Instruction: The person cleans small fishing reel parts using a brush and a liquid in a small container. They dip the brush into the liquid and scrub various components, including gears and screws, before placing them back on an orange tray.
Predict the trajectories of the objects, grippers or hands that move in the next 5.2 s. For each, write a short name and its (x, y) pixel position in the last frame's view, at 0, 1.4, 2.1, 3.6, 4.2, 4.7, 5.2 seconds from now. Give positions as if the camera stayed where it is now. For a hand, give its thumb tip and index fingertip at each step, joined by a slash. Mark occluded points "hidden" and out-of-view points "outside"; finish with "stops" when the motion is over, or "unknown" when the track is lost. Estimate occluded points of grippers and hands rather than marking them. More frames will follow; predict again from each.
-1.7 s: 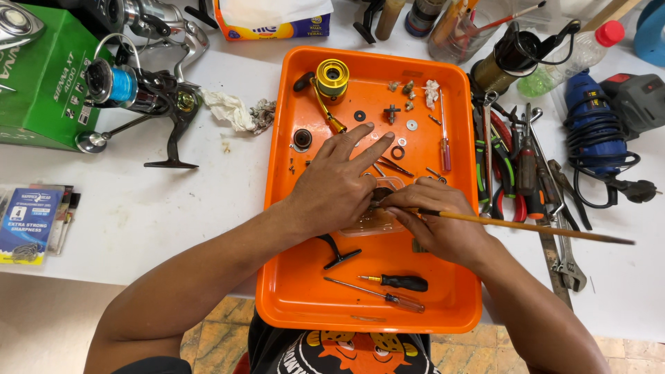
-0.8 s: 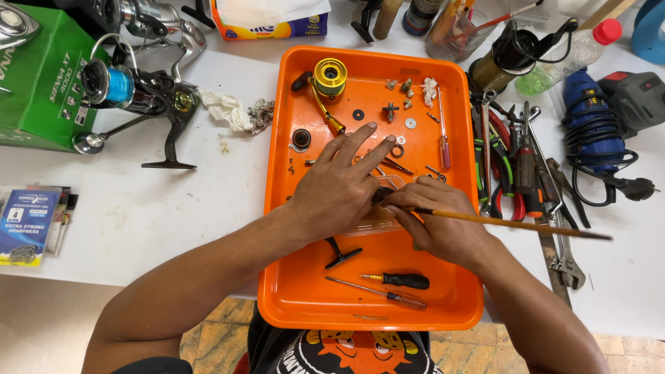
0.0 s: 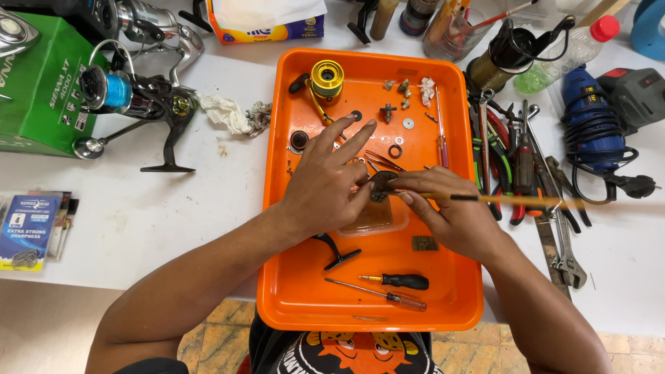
long wooden-handled paintbrush: (519, 199) (502, 244) (491, 261) (485, 275) (485, 290) (490, 268) (481, 296)
dark reel side cover plate: (381, 186) (372, 197) (372, 196) (373, 192) stops
right hand: (401, 191)/(388, 184) (385, 220)/(380, 215) (384, 221)/(382, 219) (383, 223)/(378, 224) (382, 225)/(379, 227) (385, 222)/(382, 223) (385, 220)/(382, 220)

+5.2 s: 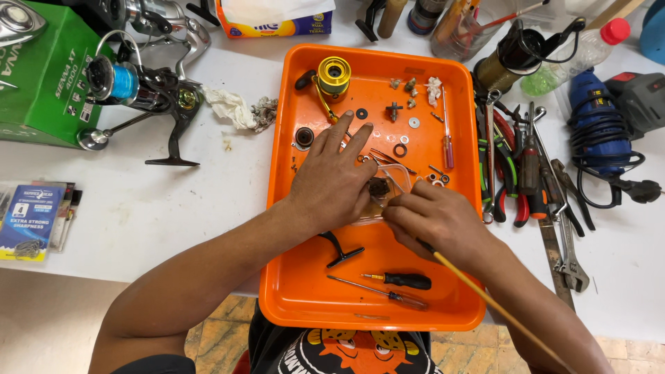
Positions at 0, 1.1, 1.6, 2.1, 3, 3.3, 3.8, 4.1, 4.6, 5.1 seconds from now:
long wooden-handled paintbrush: (484, 296) (474, 294) (474, 294) (487, 282) (488, 240) (538, 200) (525, 266) (538, 265) (553, 188) (550, 188)
dark reel side cover plate: (378, 187) (378, 185) (378, 185) (377, 184) (376, 186) (385, 187) (397, 200) (395, 190) (401, 185) (388, 186)
left hand: (365, 183)/(365, 170) (364, 184)/(364, 169) (364, 184)/(365, 167) (368, 185)/(362, 167) (369, 181)/(365, 166) (387, 175)/(370, 169) (407, 197)/(388, 173) (407, 202)/(385, 173) (405, 202)/(396, 166) (388, 200)/(384, 163)
right hand: (389, 218)/(386, 218) (388, 214)/(382, 213) (394, 214)/(394, 213) (398, 209)/(399, 209) (406, 208)/(402, 206) (439, 181)/(421, 197) (412, 191)/(408, 193) (413, 187)/(415, 196) (420, 183)/(414, 202) (440, 185)/(439, 184)

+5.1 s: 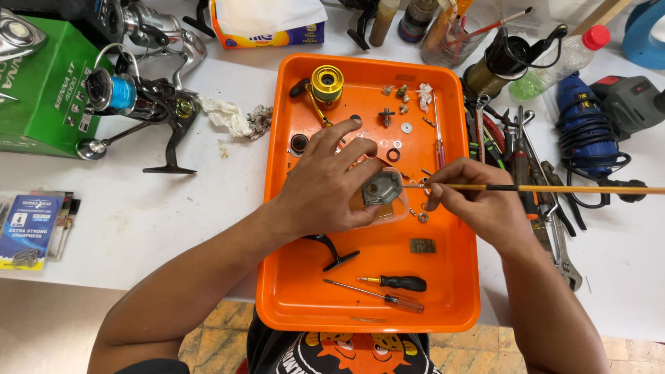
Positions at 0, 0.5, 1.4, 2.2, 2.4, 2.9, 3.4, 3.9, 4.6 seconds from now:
long wooden-handled paintbrush: (538, 188) (511, 206) (497, 208) (493, 206) (489, 213) (488, 228) (475, 256) (485, 248) (487, 238)
dark reel side cover plate: (381, 189) (360, 197) (360, 204) (366, 205) (364, 204) stops
left hand: (382, 203)/(377, 167) (365, 214)/(354, 180) (360, 220)/(353, 185) (367, 190)/(357, 185) (359, 201)/(354, 186) (356, 217)/(353, 185) (357, 220)/(351, 185) (356, 221)/(355, 185) (359, 224)/(349, 189)
right hand: (432, 188)/(432, 187) (393, 203)/(389, 196) (388, 202)/(383, 199) (387, 207)/(381, 201) (388, 204)/(384, 198) (387, 204)/(378, 199) (385, 213)/(376, 210) stops

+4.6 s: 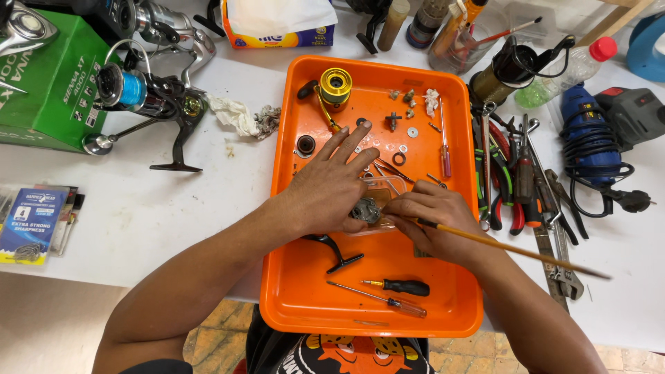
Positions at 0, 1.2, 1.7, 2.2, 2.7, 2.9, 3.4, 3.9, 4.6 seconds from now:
long wooden-handled paintbrush: (492, 244) (536, 188) (520, 220) (545, 187) (549, 175) (551, 183) (540, 222) (523, 247) (553, 220)
dark reel side cover plate: (365, 211) (373, 203) (381, 204) hidden hidden hidden (397, 198) (403, 205) (392, 186)
left hand: (362, 227)/(354, 192) (358, 214)/(375, 181) (385, 189)/(381, 183) (391, 190)/(388, 188) (395, 189)/(393, 194) (400, 194)/(396, 198) (399, 197)/(406, 201) (404, 198)/(411, 210) (385, 185)/(387, 174)
right hand: (388, 214)/(382, 212) (409, 189)/(402, 193) (398, 209)/(395, 202) (446, 195)/(431, 203) (463, 186)/(440, 196) (456, 187)/(433, 195) (431, 194)/(408, 192) (409, 217)/(402, 191) (455, 187)/(438, 179)

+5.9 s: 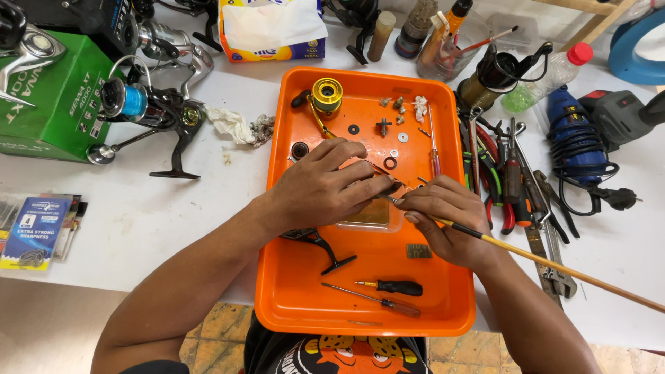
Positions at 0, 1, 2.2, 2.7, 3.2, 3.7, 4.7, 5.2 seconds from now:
long wooden-handled paintbrush: (528, 255) (532, 237) (520, 250) (507, 278) (516, 224) (515, 255) (490, 271) (503, 273)
dark reel side cover plate: (389, 188) hidden (370, 195) stops
left hand: (375, 189)/(390, 180) (373, 186)/(393, 183) (368, 201)/(387, 177) (366, 201)/(381, 172) (366, 203)/(384, 175) (365, 201)/(381, 175) (364, 207)/(379, 175) (361, 211)/(379, 177)
right hand: (406, 212)/(398, 209) (411, 207)/(402, 207) (398, 208)/(394, 204) (394, 212)/(390, 207) (402, 200)/(394, 198) (398, 205)/(393, 201) (394, 210)/(390, 204) (393, 214)/(390, 210)

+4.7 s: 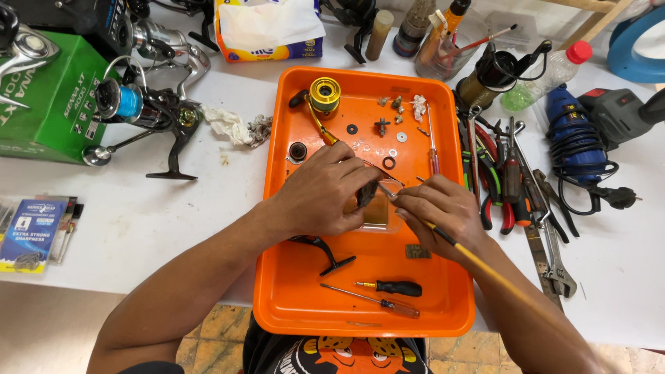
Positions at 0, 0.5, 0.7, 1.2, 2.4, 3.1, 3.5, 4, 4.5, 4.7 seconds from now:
long wooden-handled paintbrush: (490, 272) (504, 274) (507, 275) (522, 212) (535, 193) (467, 263) (436, 251) (453, 237) (527, 256) (527, 234)
dark reel side cover plate: (366, 193) (365, 193) (366, 194) (367, 193) (374, 189) (385, 195) (391, 193) (379, 179) (380, 185) (380, 191)
left hand: (363, 207)/(379, 175) (361, 211)/(378, 177) (361, 210)/(379, 177) (364, 207)/(383, 178) (364, 201)/(383, 173) (384, 205)/(401, 178) (387, 215)/(380, 187) (373, 201)/(375, 162) (373, 200)/(377, 169) (377, 204)/(380, 175)
right hand: (393, 210)/(390, 204) (392, 214)/(389, 210) (395, 215)/(391, 211) (403, 194)/(391, 194) (446, 175)/(425, 181) (400, 196)/(400, 189) (406, 192)/(409, 187) (422, 188)/(416, 174) (405, 208)/(401, 199) (409, 205)/(405, 201)

